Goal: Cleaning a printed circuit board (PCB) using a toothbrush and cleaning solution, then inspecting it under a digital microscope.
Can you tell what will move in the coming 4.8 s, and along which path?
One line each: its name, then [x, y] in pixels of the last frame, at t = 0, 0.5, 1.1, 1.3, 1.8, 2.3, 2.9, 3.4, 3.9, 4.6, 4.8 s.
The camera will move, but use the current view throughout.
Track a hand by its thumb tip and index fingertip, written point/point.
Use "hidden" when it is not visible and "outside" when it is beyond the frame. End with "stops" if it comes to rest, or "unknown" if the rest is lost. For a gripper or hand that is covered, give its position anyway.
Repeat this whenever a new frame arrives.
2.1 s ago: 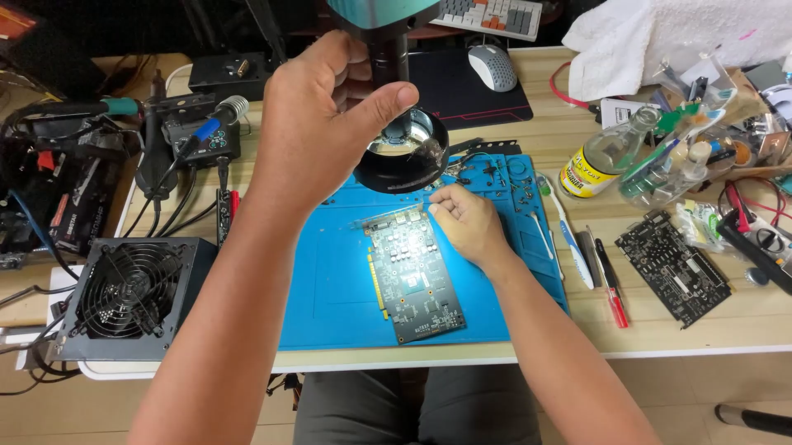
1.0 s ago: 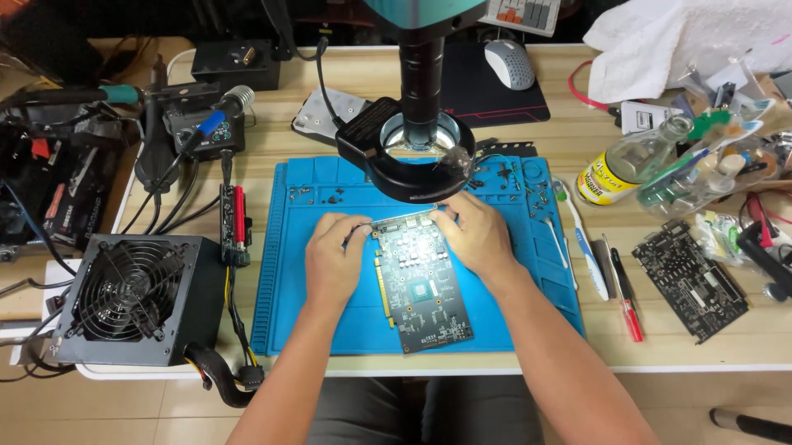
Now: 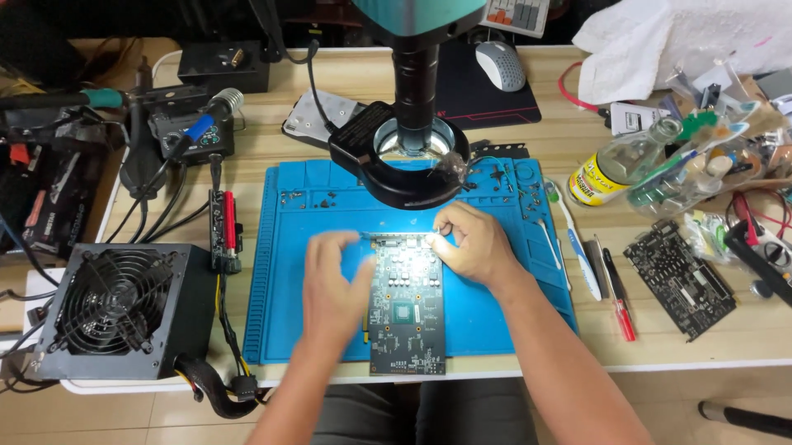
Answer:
black graphics card with green sticker: [406, 303] [414, 296] [376, 304] [381, 307] [387, 310] [391, 309] [391, 303] [391, 303] [393, 300] [414, 287] [427, 282]
left hand: [371, 259]/[358, 237] [457, 360]/[401, 274] [353, 329]/[360, 274] [360, 329]/[374, 285] [369, 303]/[379, 281] [375, 299]/[382, 279] [377, 298]/[380, 276] [373, 297]/[373, 283] [377, 295]/[379, 275] [399, 271]/[406, 234] [397, 273]/[396, 237]
right hand: [434, 238]/[439, 232] [431, 247]/[446, 240] [418, 260]/[408, 229] [420, 259]/[419, 236] [420, 261]/[415, 235] [423, 256]/[417, 227] [429, 246]/[422, 219] [432, 245]/[425, 218] [432, 243]/[425, 213] [412, 256]/[410, 238] [422, 249]/[412, 238]

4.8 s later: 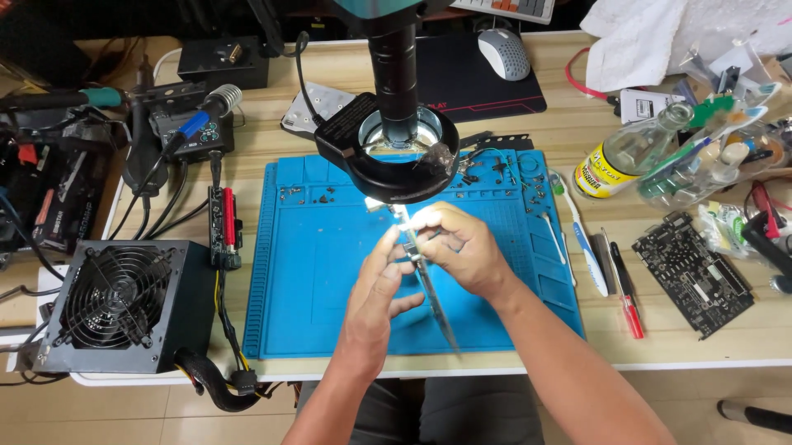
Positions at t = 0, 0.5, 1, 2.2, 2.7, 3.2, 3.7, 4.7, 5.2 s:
black graphics card with green sticker: [423, 274] [443, 263] [445, 263] [439, 265] [399, 284] stops
black soldering iron power cord: [121, 222] [121, 222] [121, 222] [121, 222] [121, 222] [121, 222] [121, 222] [142, 273] [179, 202]
left hand: [392, 265]/[393, 229] [400, 268]/[409, 233] [401, 268]/[410, 239] [400, 266]/[407, 233] [392, 266]/[382, 236] [288, 281]/[277, 258] [70, 257]/[77, 221] [157, 282]/[151, 330] outside
right hand: [418, 241]/[409, 230] [465, 209]/[412, 219] [457, 205]/[418, 216] [453, 215]/[420, 219] [441, 250]/[404, 243] [457, 204]/[439, 202] [442, 215]/[429, 210] [214, 275]/[100, 255] [173, 201]/[207, 203]

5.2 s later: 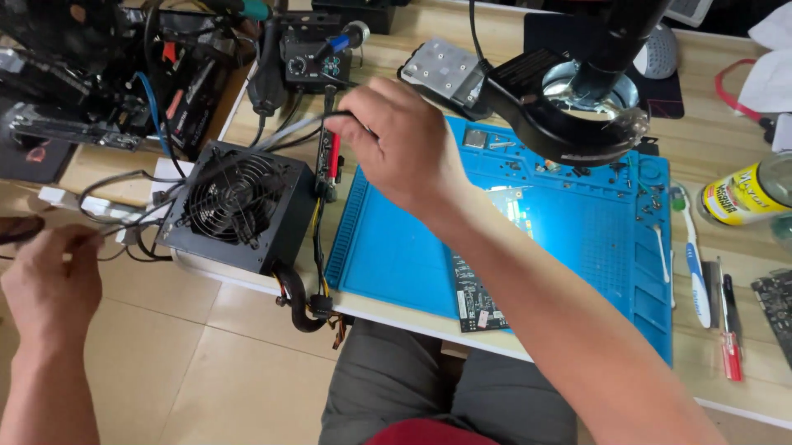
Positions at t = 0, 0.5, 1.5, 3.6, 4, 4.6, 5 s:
black soldering iron power cord: [291, 131] [346, 192] [287, 349] [604, 148] stops
left hand: [93, 239]/[97, 236] [64, 171]/[104, 161] [143, 304]/[148, 309] [144, 299]/[132, 291] [343, 340]/[344, 316] [454, 238]/[443, 216] [440, 215]/[434, 198]
right hand: [330, 120]/[355, 130] [363, 175]/[406, 67] [288, 410]/[309, 395] [601, 339]/[597, 327] [580, 323]/[579, 312] [530, 286]/[534, 276] [535, 280]/[537, 279]

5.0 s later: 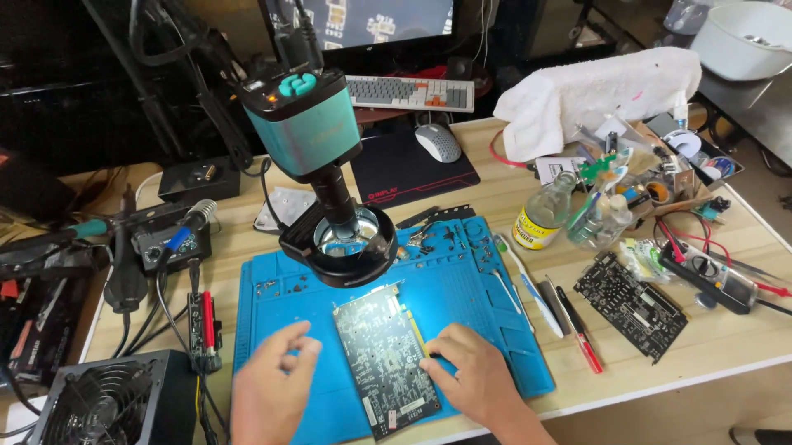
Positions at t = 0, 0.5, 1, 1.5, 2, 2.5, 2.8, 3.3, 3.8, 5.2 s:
left hand: [311, 343]/[307, 326] [343, 225]/[304, 174] [360, 210]/[338, 181] [359, 212]/[338, 186] [358, 216]/[333, 181] [359, 213]/[331, 185] [360, 212]/[332, 187] [358, 212]/[336, 186] [264, 321]/[261, 324] [368, 357]/[337, 310]
right hand: [424, 359]/[428, 356] [412, 396]/[423, 330] [422, 422]/[421, 335] [422, 417]/[418, 346] [421, 408]/[419, 346] [420, 404]/[418, 345] [419, 402]/[418, 346] [421, 401]/[419, 346] [421, 414]/[418, 347] [434, 391]/[429, 343]

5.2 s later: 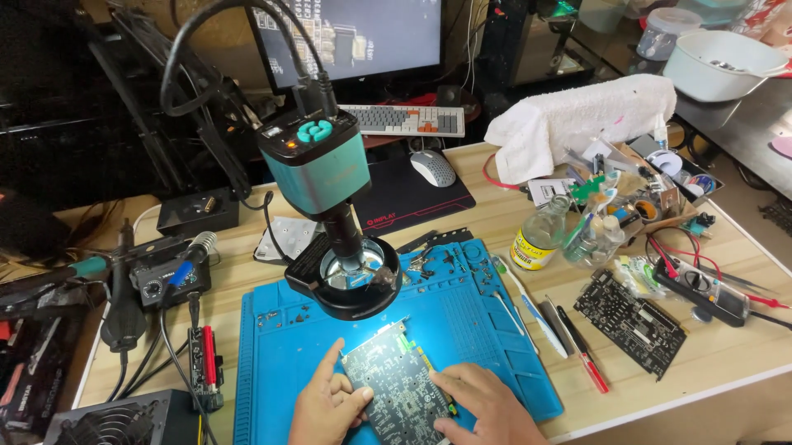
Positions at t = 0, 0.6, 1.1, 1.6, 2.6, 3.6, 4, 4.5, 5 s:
black graphics card with green sticker: [400, 389] [405, 387] [405, 387] [406, 393] [412, 401] [401, 401] [401, 399] [398, 399] [408, 389]
left hand: [369, 387]/[336, 339] [362, 382]/[340, 348] [361, 381]/[342, 347] [362, 381]/[350, 352] [366, 383]/[349, 344] [369, 390]/[344, 351] [371, 390]/[346, 349] stops
right hand: [438, 420]/[430, 370] [440, 410]/[432, 365] [441, 409]/[434, 365] [442, 410]/[433, 370] [442, 410]/[433, 369] [411, 355]/[415, 305] [415, 367]/[410, 314] [414, 373]/[400, 312] [433, 356]/[425, 305]

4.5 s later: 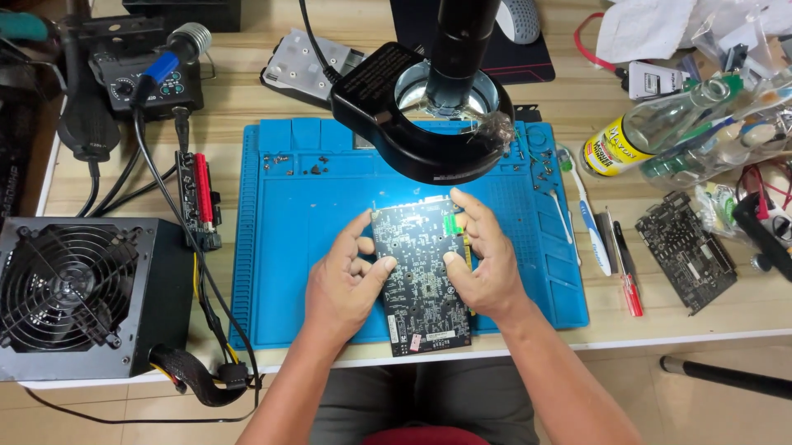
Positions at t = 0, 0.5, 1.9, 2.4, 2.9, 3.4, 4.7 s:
black graphics card with green sticker: [421, 277] [430, 269] [430, 244] [426, 242] [425, 243] [415, 244] [401, 234]
left hand: [389, 262]/[366, 214] [387, 262]/[372, 217] [382, 265]/[371, 224] [379, 265]/[372, 228] [380, 265]/[374, 230] [368, 258]/[358, 224] [380, 263]/[347, 219]
right hand: [446, 256]/[449, 184] [465, 241]/[471, 183] [463, 230]/[475, 182] [464, 237]/[474, 187] [464, 237]/[474, 186] [460, 242]/[466, 184] [435, 257]/[447, 189]

